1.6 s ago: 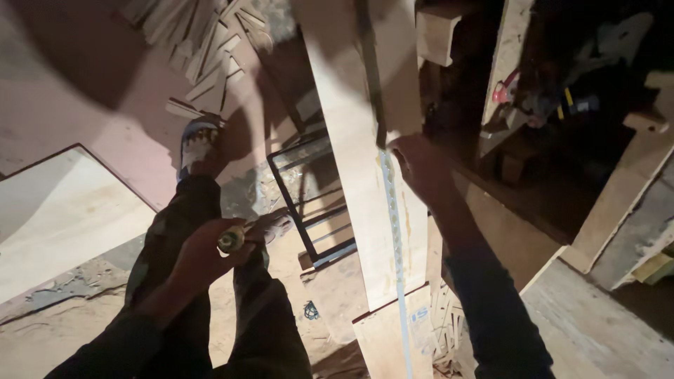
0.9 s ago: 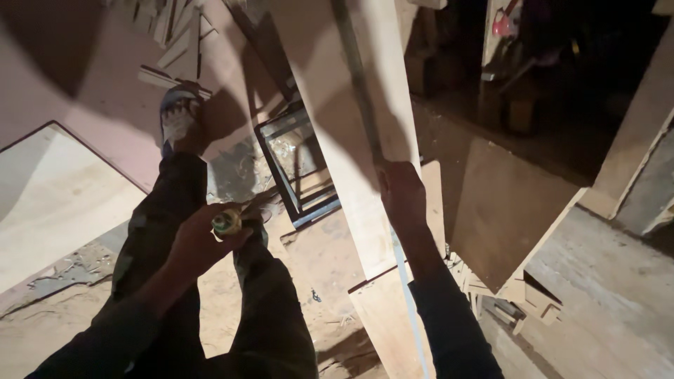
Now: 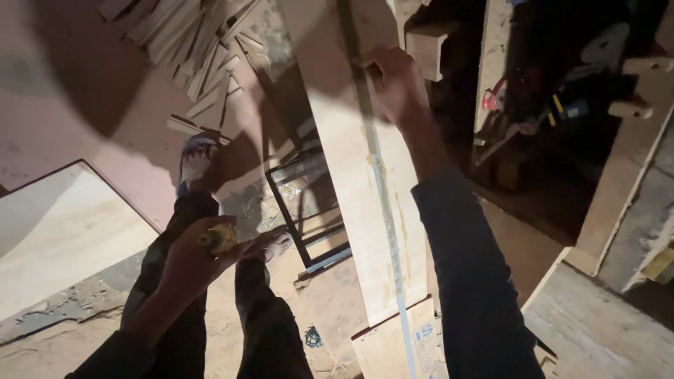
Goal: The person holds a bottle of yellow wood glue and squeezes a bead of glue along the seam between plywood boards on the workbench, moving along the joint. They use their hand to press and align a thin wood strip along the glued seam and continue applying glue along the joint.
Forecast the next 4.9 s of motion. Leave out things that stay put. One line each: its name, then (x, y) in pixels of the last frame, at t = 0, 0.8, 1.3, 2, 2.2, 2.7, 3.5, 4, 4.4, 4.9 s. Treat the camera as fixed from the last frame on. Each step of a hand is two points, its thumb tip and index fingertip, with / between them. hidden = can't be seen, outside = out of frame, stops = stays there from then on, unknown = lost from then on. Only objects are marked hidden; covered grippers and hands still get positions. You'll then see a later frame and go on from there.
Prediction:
yellow glue bottle with green cap: (219, 240) (204, 235) (236, 265) (282, 295) (276, 295) (262, 295) (219, 262) (247, 298) (274, 327) (290, 340)
small flat spreader piece: (363, 66) (385, 166) (398, 259) (405, 300) (398, 304) (398, 274) (399, 216) (399, 242) (409, 300) (401, 305)
left hand: (242, 251)/(230, 222) (230, 249)/(220, 221) (258, 279)/(251, 252) (299, 304)/(297, 284) (296, 304)/(290, 283) (286, 304)/(276, 282) (246, 275)/(233, 243) (273, 308)/(258, 281) (297, 335)/(286, 310) (310, 349)/(302, 323)
right hand: (365, 63)/(361, 60) (393, 172)/(388, 167) (407, 261)/(408, 254) (403, 314)/(400, 306) (400, 323)/(395, 310) (410, 240)/(408, 232) (402, 225)/(396, 220) (402, 247)/(398, 243) (413, 301)/(412, 297) (408, 320)/(405, 309)

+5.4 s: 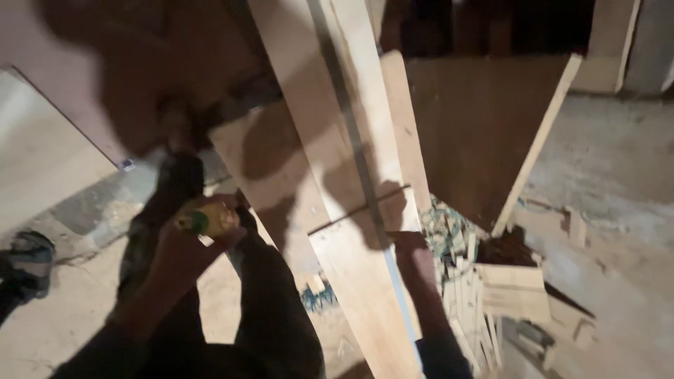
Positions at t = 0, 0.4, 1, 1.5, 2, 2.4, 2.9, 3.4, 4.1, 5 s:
yellow glue bottle with green cap: (211, 219) (180, 210) (130, 193) (143, 197) (147, 206) (156, 211) (169, 222) (193, 235) (203, 256) (173, 301)
small flat spreader piece: (389, 237) (372, 181) (338, 69) (326, 38) (346, 109) (342, 57) (363, 128) (366, 145) (374, 173) (380, 191)
left hand: (242, 235)/(229, 203) (210, 218)/(196, 193) (169, 196)/(156, 170) (179, 201)/(162, 179) (179, 210)/(166, 183) (190, 216)/(177, 189) (201, 227)/(190, 202) (226, 242)/(212, 213) (234, 261)/(221, 233) (205, 302)/(194, 273)
right hand: (396, 238)/(389, 229) (323, 15)/(325, 8) (345, 70)/(336, 67) (329, 42)/(325, 33) (351, 112)/(350, 107) (360, 65)/(350, 60) (376, 141)/(369, 134) (377, 154)/(367, 148) (381, 179)/(374, 175) (390, 202)/(380, 194)

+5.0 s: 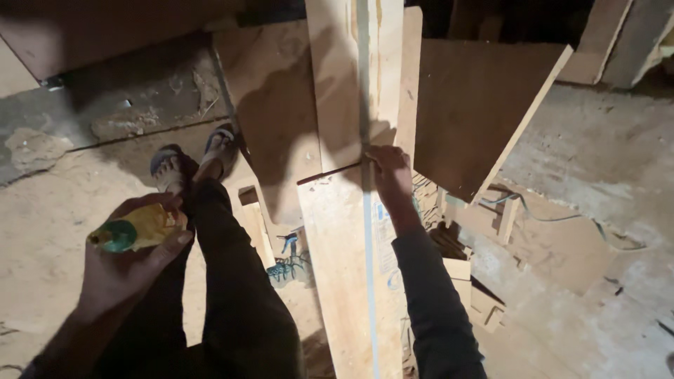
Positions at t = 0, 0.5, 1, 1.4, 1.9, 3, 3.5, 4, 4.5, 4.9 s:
yellow glue bottle with green cap: (140, 228) (135, 246) (144, 259) (169, 268) (206, 278) (230, 278) (213, 278) (213, 275) (206, 264) (197, 266)
small flat spreader piece: (368, 154) (368, 92) (385, 132) (389, 154) (374, 195) (372, 208) (371, 200) (377, 112) (375, 119) (373, 125)
left hand: (182, 234)/(168, 201) (173, 256)/(160, 221) (178, 269)/(166, 235) (201, 273)/(189, 242) (239, 281)/(227, 252) (259, 281)/(243, 252) (245, 280)/(228, 254) (243, 277)/(224, 251) (235, 267)/(217, 238) (230, 270)/(213, 242)
right hand: (375, 166)/(368, 156) (373, 102)/(367, 93) (388, 140)/(383, 132) (385, 152)/(380, 148) (383, 191)/(376, 187) (375, 211)/(369, 209) (376, 199)/(369, 193) (384, 128)/(377, 112) (394, 86)/(380, 83) (372, 86)/(361, 76)

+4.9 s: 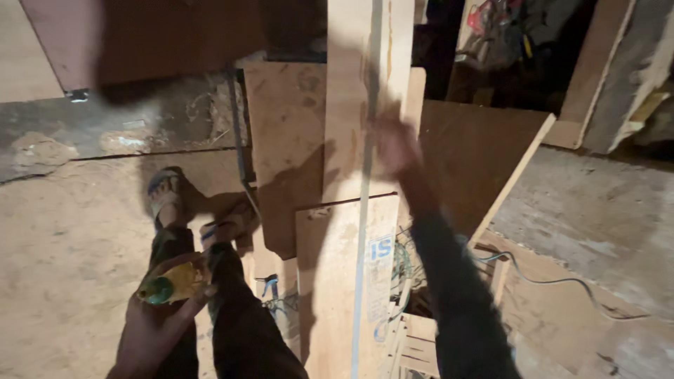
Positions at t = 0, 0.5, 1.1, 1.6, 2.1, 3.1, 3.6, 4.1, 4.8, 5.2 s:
yellow glue bottle with green cap: (175, 283) (189, 282) (232, 298) (266, 302) (292, 309) (404, 273) (394, 241) (400, 241) (401, 242) (397, 231)
small flat spreader piece: (372, 167) (369, 174) (362, 253) hidden hidden hidden (305, 254) (339, 226) stops
left hand: (209, 292)/(197, 260) (220, 292)/(211, 260) (255, 314)/(245, 275) (286, 324)/(292, 282) (296, 318)/(314, 281) (201, 325)/(206, 291) (307, 298)/(311, 267) (338, 268)/(340, 234) stops
right hand: (374, 130)/(365, 120) (370, 188)/(368, 186) (367, 264)/(359, 254) (297, 275)/(295, 269) (306, 309)/(286, 291) (397, 270)/(413, 269) (388, 239)/(405, 236) (395, 237)/(415, 230) (397, 238)/(414, 236) (397, 228)/(408, 227)

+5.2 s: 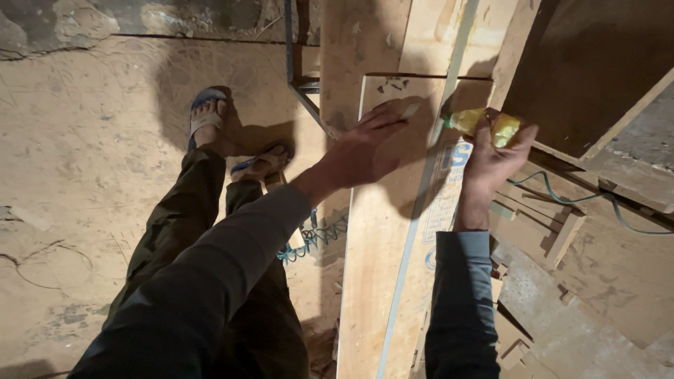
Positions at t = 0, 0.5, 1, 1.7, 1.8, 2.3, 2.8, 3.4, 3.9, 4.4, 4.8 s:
yellow glue bottle with green cap: (483, 125) (478, 146) (481, 159) (448, 189) (449, 192) (480, 160) (489, 150) (479, 136) (474, 131) (470, 139) (464, 148)
small flat spreader piece: (410, 109) (409, 111) (410, 111) (403, 109) (402, 108) (329, 141) (298, 143) (296, 150) (305, 159) (310, 164) (309, 166)
left hand: (400, 165)/(405, 123) (397, 165)/(405, 124) (397, 167)/(403, 124) (389, 161)/(399, 125) (388, 160)/(399, 124) (319, 186)/(330, 157) (281, 186)/(297, 161) (281, 195)/(299, 166) (290, 202)/(309, 172) (296, 207)/(313, 178) (296, 208)/(312, 178)
right hand: (485, 120)/(501, 119) (482, 142)/(498, 135) (489, 153)/(506, 151) (476, 195)/(461, 185) (478, 202)/(462, 188) (496, 156)/(511, 155) (523, 150)/(522, 142) (537, 141)/(514, 126) (532, 136)/(512, 121) (525, 144)/(508, 125) (516, 156)/(491, 139)

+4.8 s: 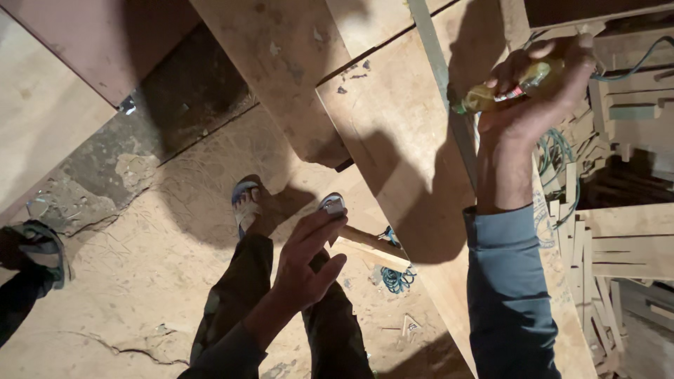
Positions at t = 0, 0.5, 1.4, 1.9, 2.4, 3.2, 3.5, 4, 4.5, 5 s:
yellow glue bottle with green cap: (509, 89) (510, 105) (514, 136) (524, 176) (531, 221) (544, 295) (549, 317) (554, 353) outside outside
small flat spreader piece: (334, 208) (341, 209) (352, 216) (354, 220) (369, 231) (412, 260) (421, 271) (436, 286) (439, 301) (463, 326)
left hand: (343, 259)/(343, 220) (345, 259)/(348, 222) (357, 266)/(358, 226) (359, 268)/(361, 231) (363, 278)/(376, 244) (403, 305)/(417, 272) (408, 313)/(423, 282) (408, 322)/(437, 303) (413, 331)/(437, 315) (440, 351)/(464, 339)
right hand: (595, 57)/(542, 56) (594, 77)/(548, 79) (587, 115)/(538, 121) (583, 155)/(545, 162) (580, 211)/(552, 212) (596, 302)/(556, 290) (596, 330)/(561, 317) (593, 365)/(564, 355) outside outside

